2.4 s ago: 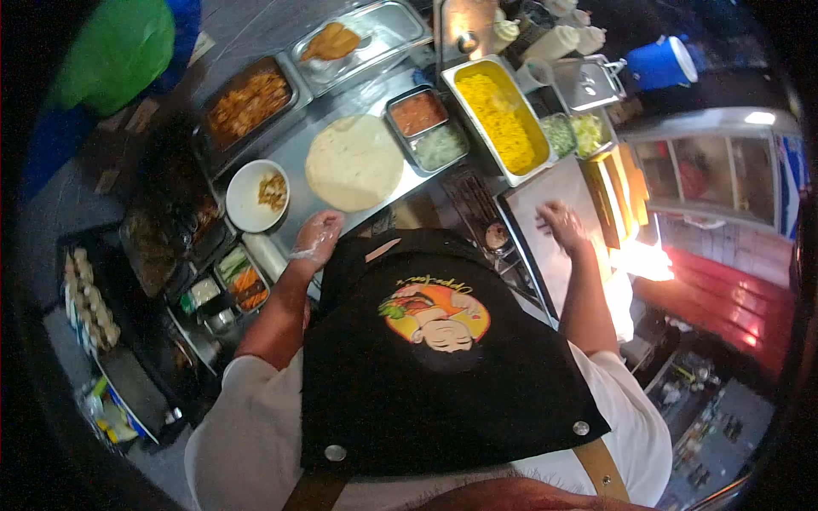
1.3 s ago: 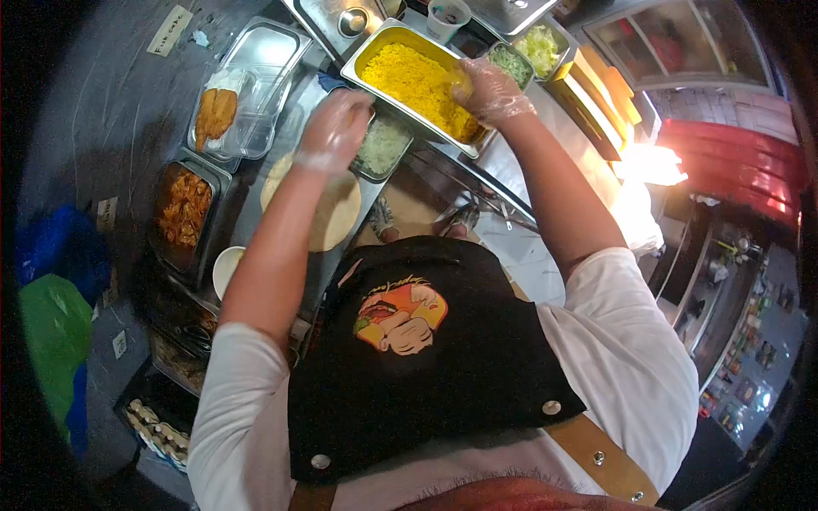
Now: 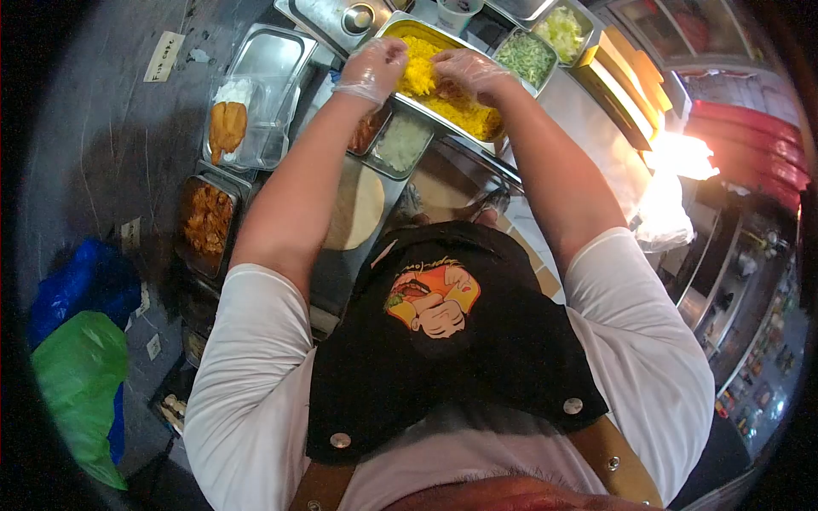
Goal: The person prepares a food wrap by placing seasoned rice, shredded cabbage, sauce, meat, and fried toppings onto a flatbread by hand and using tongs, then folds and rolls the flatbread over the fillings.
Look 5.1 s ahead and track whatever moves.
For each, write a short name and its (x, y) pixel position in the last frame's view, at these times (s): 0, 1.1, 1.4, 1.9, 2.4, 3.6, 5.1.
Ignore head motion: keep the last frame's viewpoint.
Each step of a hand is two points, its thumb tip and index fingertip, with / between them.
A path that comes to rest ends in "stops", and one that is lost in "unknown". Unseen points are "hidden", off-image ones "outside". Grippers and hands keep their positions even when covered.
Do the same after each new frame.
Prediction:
round flatbread: (348, 206) (348, 206) (348, 206) (348, 206) (348, 206) (348, 206) (317, 229)
small clear portion cup: (444, 77) (463, 83) (462, 83) (458, 89) (446, 76) (424, 78) (294, 329)
portion of yellow rice: hidden hidden (447, 74) (449, 84) (448, 73) (424, 74) (292, 326)
left hand: (405, 60)/(401, 50) (441, 103)/(443, 57) (439, 98)/(437, 53) (448, 107)/(457, 64) (453, 99)/(450, 46) (446, 88)/(406, 53) (308, 329)/(274, 315)
right hand: (434, 71)/(431, 67) (456, 74)/(457, 81) (458, 78)/(460, 83) (455, 85)/(450, 81) (458, 90)/(455, 89) (641, 227)/(635, 228) (329, 219)/(350, 198)

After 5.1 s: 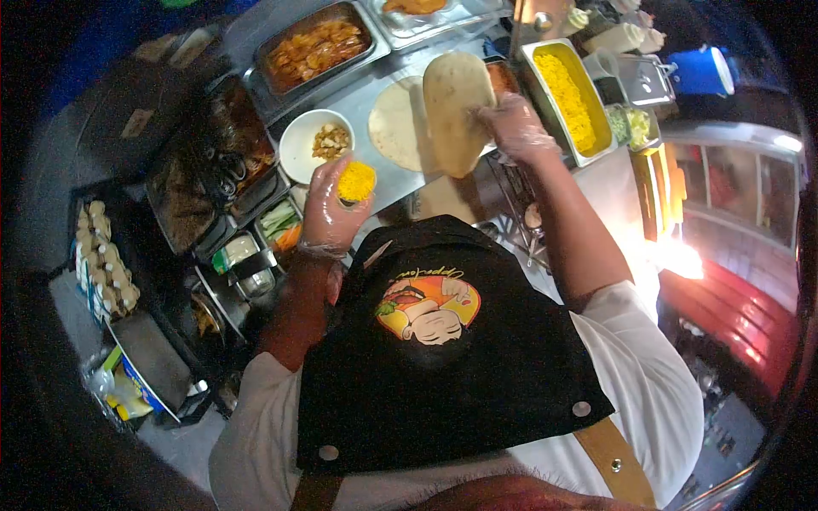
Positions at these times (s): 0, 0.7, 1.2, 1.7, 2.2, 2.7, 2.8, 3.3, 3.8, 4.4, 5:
round flatbread: (456, 112) (655, 229) (632, 217) (639, 218) stops
small clear portion cup: (355, 185) (538, 152) (610, 178) (639, 195) (651, 234) (639, 222) (639, 220) (646, 219) (653, 241) (655, 246) (658, 249)
portion of yellow rice: (355, 181) (567, 156) (641, 187) (665, 203) (664, 237) (647, 223) (646, 220) (652, 217) stops
left hand: (366, 196)/(351, 155) (564, 172)/(585, 139) (638, 202)/(654, 173) (663, 217)/(676, 192) (664, 253)/(665, 231) (639, 228)/(637, 206) (640, 227)/(640, 206) (647, 224)/(649, 210) (646, 220)/(653, 214) (651, 229)/(654, 223) (652, 234)/(652, 228)
right hand: (475, 111)/(489, 114) (665, 220)/(662, 225) (639, 248)/(631, 249) (638, 257)/(635, 265) (667, 248)/(669, 232) (652, 230)/(654, 224) (650, 226)/(653, 222) (658, 229)/(659, 226) (659, 249)/(662, 240) (664, 250)/(664, 243) (669, 254)/(666, 245)

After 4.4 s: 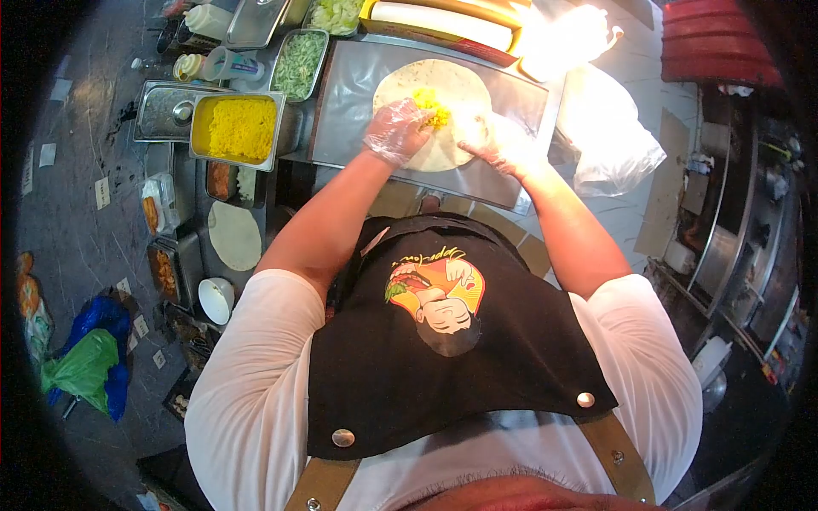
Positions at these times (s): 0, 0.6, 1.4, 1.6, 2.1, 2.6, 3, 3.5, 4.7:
small clear portion cup: (470, 130) (474, 133) (476, 131) (478, 129) (487, 124) (342, 119) (232, 137) stops
portion of yellow rice: (429, 110) (431, 108) (432, 110) (427, 107) (422, 108) (401, 113) (382, 118) (382, 118) (402, 117)
left hand: (429, 129)/(430, 115) (436, 133)/(433, 123) (440, 135)/(434, 125) (441, 136)/(439, 122) (433, 137)/(429, 129) (208, 128)/(204, 125) (190, 145)/(189, 135) (199, 124)/(199, 113) (385, 116)/(390, 107)
right hand: (461, 142)/(470, 121) (465, 146)/(472, 123) (465, 147)/(475, 122) (465, 148)/(474, 120) (465, 141)/(476, 120) (305, 145)/(322, 104) (216, 155)/(206, 122) (174, 288)/(141, 259) (409, 129)/(407, 110)

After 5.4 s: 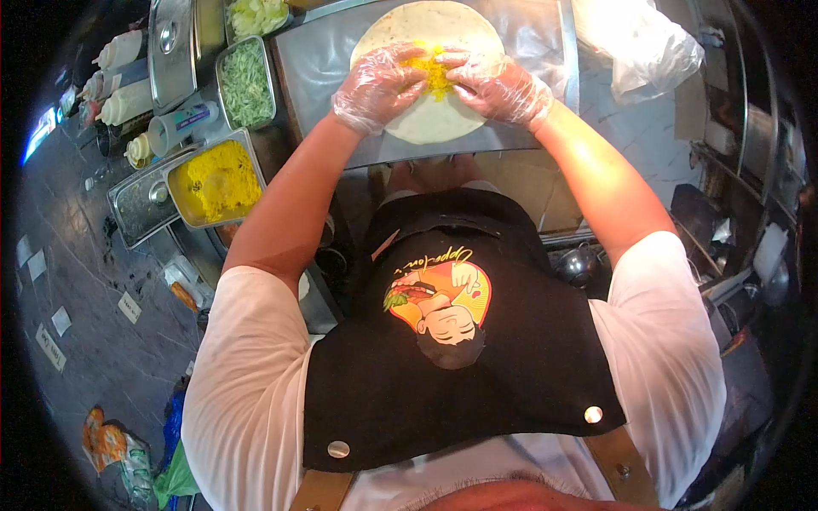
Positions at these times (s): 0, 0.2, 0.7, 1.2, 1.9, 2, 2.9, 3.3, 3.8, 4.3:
portion of yellow rice: (431, 74) (429, 73) (431, 73) (427, 77) (429, 77) (432, 80) (442, 84) (446, 81) (434, 91) (426, 96)
left hand: (419, 86)/(424, 74) (411, 82)/(412, 70) (417, 82)/(418, 58) (404, 83)/(403, 70) (410, 90)/(414, 66) (417, 94)/(425, 70) (434, 109)/(440, 95) (438, 109)/(449, 92) (407, 111)/(407, 99) (409, 117)/(412, 93)
right hand: (459, 86)/(447, 73) (454, 85)/(446, 71) (467, 78)/(463, 63) (464, 88)/(452, 74) (460, 76)/(449, 57) (455, 88)/(439, 64) (453, 92)/(456, 80) (457, 89)/(460, 90) (471, 111)/(463, 94) (448, 117)/(429, 89)

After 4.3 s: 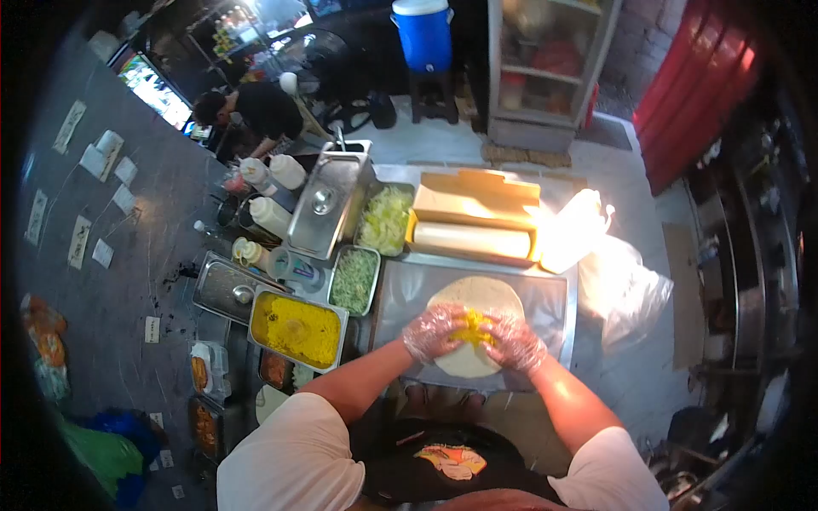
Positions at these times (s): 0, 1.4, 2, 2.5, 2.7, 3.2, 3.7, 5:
handful of shredded cabbage: hidden hidden hidden hidden hidden hidden (353, 281) (467, 319)
left hand: (460, 339)/(468, 324) (461, 339)/(471, 326) (462, 339)/(470, 331) (432, 346)/(434, 333) (395, 370)/(394, 362) (310, 383)/(314, 378) (282, 373)/(288, 371) (455, 324)/(466, 307)
right hand: (486, 345)/(480, 324) (500, 340)/(499, 326) (487, 347)/(483, 334) (512, 344)/(510, 334) (488, 345)/(489, 338) (367, 303)/(342, 283) (350, 288)/(345, 276) (490, 321)/(477, 309)

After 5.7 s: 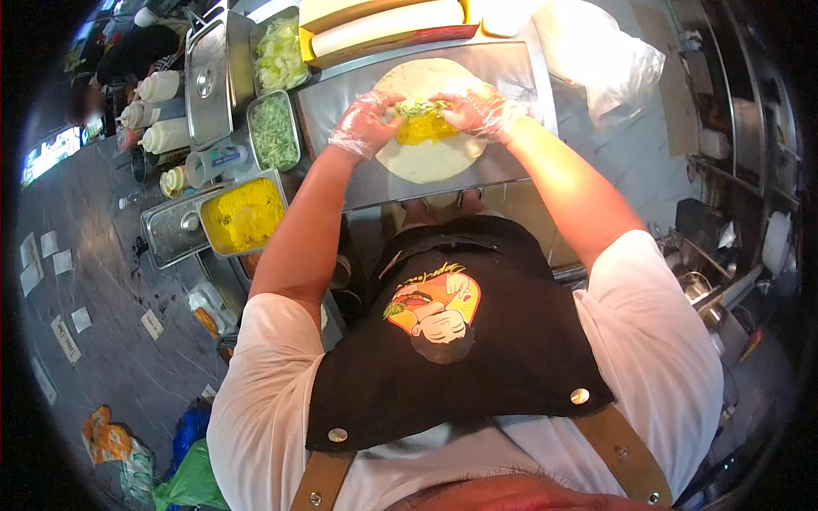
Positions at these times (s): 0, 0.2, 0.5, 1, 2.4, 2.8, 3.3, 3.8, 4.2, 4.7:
handful of chopped onion: hidden hidden hidden hidden hidden hidden hidden hidden (281, 259) (275, 275)
left hand: (402, 117)/(403, 99) (410, 117)/(412, 100) (398, 114)/(403, 97) (413, 115)/(416, 94) (395, 148)/(389, 133) (272, 284)/(270, 280) (282, 270)/(281, 251) (284, 270)/(283, 255) (282, 265)/(285, 258) (266, 272)/(268, 261)
right hand: (447, 111)/(433, 98) (446, 105)/(433, 93) (444, 109)/(423, 95) (455, 114)/(433, 99) (443, 117)/(438, 105) (416, 121)/(407, 112) (354, 145)/(345, 138) (377, 145)/(371, 135) (384, 141)/(381, 131) (388, 143)/(387, 134)

